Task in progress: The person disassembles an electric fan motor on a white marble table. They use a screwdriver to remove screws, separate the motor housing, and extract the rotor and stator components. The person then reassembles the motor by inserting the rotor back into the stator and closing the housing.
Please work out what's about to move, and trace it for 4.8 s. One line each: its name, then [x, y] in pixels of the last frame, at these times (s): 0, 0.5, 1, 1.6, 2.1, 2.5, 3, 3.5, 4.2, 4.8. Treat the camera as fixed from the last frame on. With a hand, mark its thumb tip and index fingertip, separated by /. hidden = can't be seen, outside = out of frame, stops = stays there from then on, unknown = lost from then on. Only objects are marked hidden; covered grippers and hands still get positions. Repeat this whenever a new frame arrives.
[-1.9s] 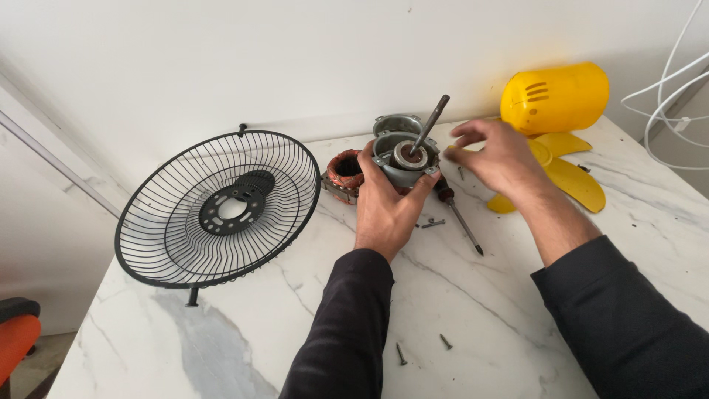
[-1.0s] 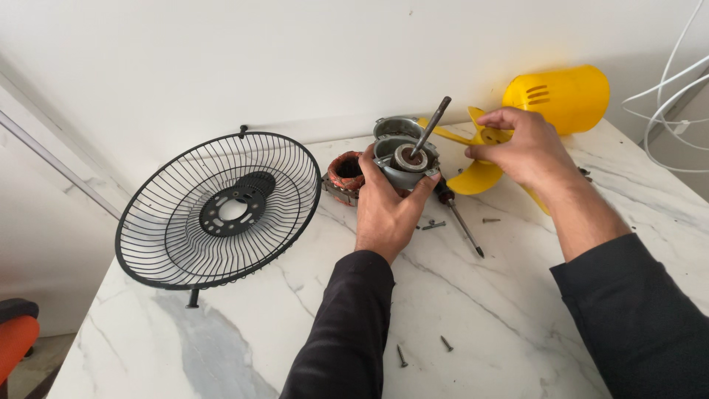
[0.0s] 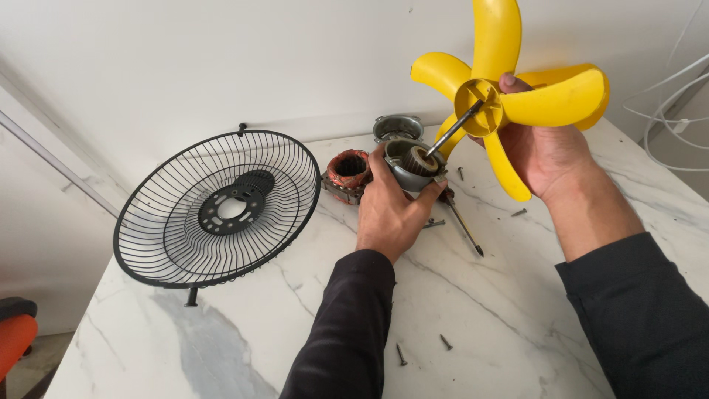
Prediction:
yellow fan blade: [482, 106] [487, 100] [492, 99] [493, 101] [487, 105] [478, 103] [469, 108] [465, 107] [462, 112] [471, 78]
rotor with steel shaft: [423, 158] [420, 157] [424, 160] [426, 162] [424, 160] [421, 158] [419, 159] [417, 159] [415, 165] [406, 167]
left hand: [440, 185]/[386, 147] [438, 184]/[385, 145] [441, 186]/[388, 144] [441, 189]/[388, 145] [438, 186]/[388, 141] [437, 184]/[386, 142] [435, 184]/[383, 144] [436, 183]/[383, 143] [437, 171]/[394, 133] [405, 169]/[386, 143]
right hand: [506, 79]/[494, 74] [513, 75]/[499, 72] [511, 79]/[508, 69] [522, 83]/[486, 74] [497, 89]/[495, 92] [502, 101]/[483, 94] [491, 100]/[478, 112] [481, 104]/[477, 108] [457, 129]/[467, 105] [467, 105]/[478, 79]

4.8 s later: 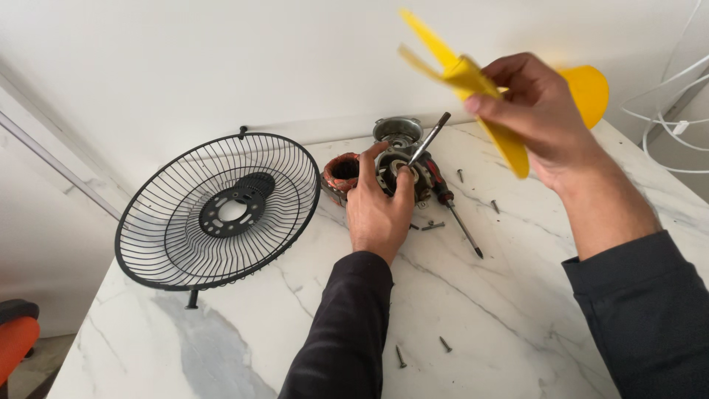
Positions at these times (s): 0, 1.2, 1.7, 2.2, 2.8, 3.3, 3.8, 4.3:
yellow fan blade: [470, 82] [505, 97] [519, 117] [517, 120] [530, 124] stops
left hand: [405, 171]/[386, 146] [402, 169]/[384, 145] [401, 169]/[385, 148] [399, 169]/[385, 146] [388, 170]/[384, 144] [375, 148]/[383, 136] stops
right hand: [466, 108]/[477, 82] [477, 122]/[508, 91] [508, 147]/[519, 110] [485, 142]/[504, 104] [413, 154]/[402, 115] [416, 144]/[416, 123] [416, 146]/[421, 118] [394, 197]/[391, 135]

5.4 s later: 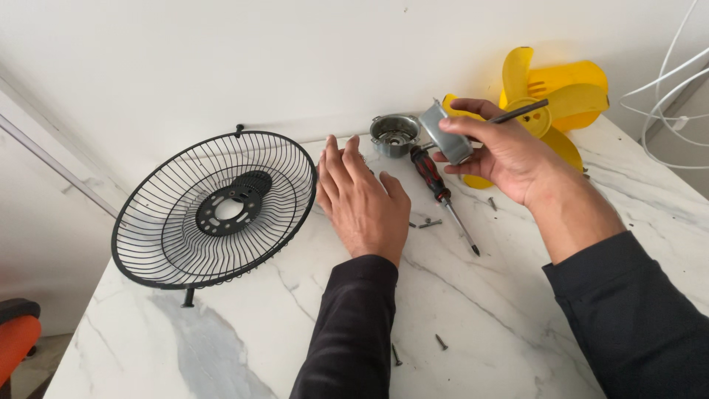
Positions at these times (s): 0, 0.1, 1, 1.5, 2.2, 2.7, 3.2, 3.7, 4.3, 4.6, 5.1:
rotor with steel shaft: [479, 126] [489, 120] [484, 117] [454, 136] [414, 150] [415, 149] [410, 150] stops
gray metal motor housing cup: [446, 132] [451, 126] [448, 125] [430, 150] [404, 156] [405, 156] [406, 157] stops
copper-wound stator: [352, 165] [353, 164] [388, 169] [408, 166] [402, 187] [400, 188] [400, 188] [399, 188] [398, 188] [397, 188] [403, 189]
left hand: [381, 178]/[351, 139] [378, 178]/[345, 140] [410, 185]/[353, 135] [420, 193]/[382, 124] [434, 171]/[373, 130] [433, 171]/[371, 134] [427, 174]/[374, 134] [423, 164]/[397, 139] [423, 165]/[396, 142] [424, 163]/[386, 140] [439, 173]/[391, 140]
right hand: [448, 124]/[450, 106] [458, 106]/[445, 110] [459, 98]/[440, 113] [418, 138]/[429, 135] [405, 150]/[409, 122] [414, 139]/[417, 122] [408, 136]/[419, 99] [441, 121]/[429, 89] [451, 121]/[440, 118] [452, 115]/[436, 110] [445, 111]/[417, 116]

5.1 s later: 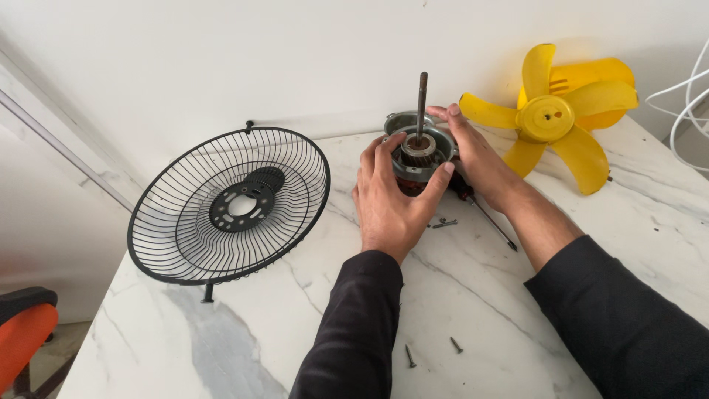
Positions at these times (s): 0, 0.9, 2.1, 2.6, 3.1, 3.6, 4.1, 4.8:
rotor with steel shaft: [419, 147] [417, 147] [418, 146] [418, 146] [418, 146] [418, 146] [417, 146] [422, 103]
gray metal motor housing cup: [421, 154] [417, 156] [420, 154] [417, 154] [418, 154] [418, 155] [417, 156] [412, 166]
silver vented motor end cover: [404, 121] [404, 121] [441, 125] [453, 102] [468, 68] [435, 80] [420, 91] [425, 127]
left hand: [450, 170]/[400, 137] [444, 191]/[379, 130] [403, 145]/[380, 134] [434, 166]/[381, 132] [437, 163]/[381, 133] [438, 165]/[382, 132] [438, 165]/[382, 131] [444, 165]/[380, 131]
right hand: [456, 107]/[428, 112] [454, 118]/[447, 110] [453, 140]/[457, 120] [486, 104]/[492, 101] [495, 83]/[489, 93] [479, 82]/[473, 92] [468, 85]/[462, 94] [465, 117]/[457, 117]

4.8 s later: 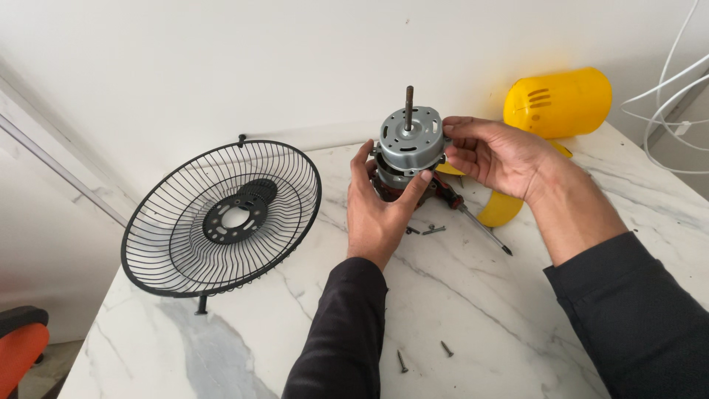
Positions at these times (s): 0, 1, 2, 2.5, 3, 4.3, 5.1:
left hand: [431, 174]/[370, 142] [432, 177]/[366, 146] [433, 177]/[369, 145] [426, 171]/[368, 139] [426, 177]/[367, 141] [431, 176]/[371, 144] [414, 176]/[369, 142]
right hand: [451, 128]/[443, 127] [412, 167]/[424, 104] [410, 163]/[411, 115] [432, 163]/[424, 117] [451, 150]/[439, 114] [445, 166]/[440, 127] [449, 161]/[438, 139]

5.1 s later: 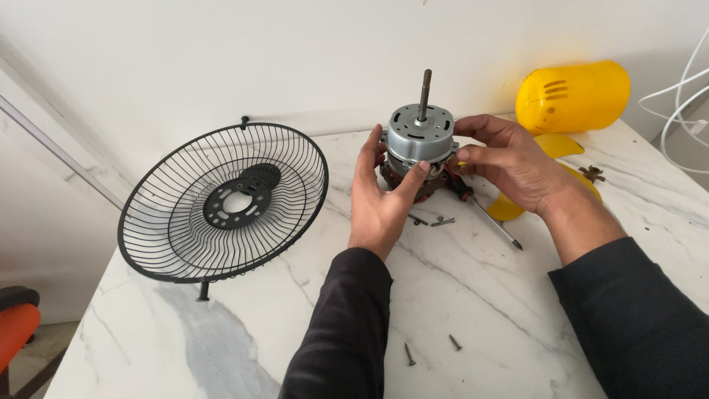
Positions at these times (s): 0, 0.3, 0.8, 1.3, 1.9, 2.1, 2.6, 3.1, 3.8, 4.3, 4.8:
left hand: [424, 167]/[377, 130] [428, 169]/[381, 129] [402, 174]/[380, 129] [404, 169]/[381, 129] [405, 162]/[381, 130] [401, 163]/[380, 128] [414, 156]/[380, 130] [421, 162]/[380, 128] [438, 186]/[375, 133] [423, 183]/[379, 128] [424, 180]/[376, 131]

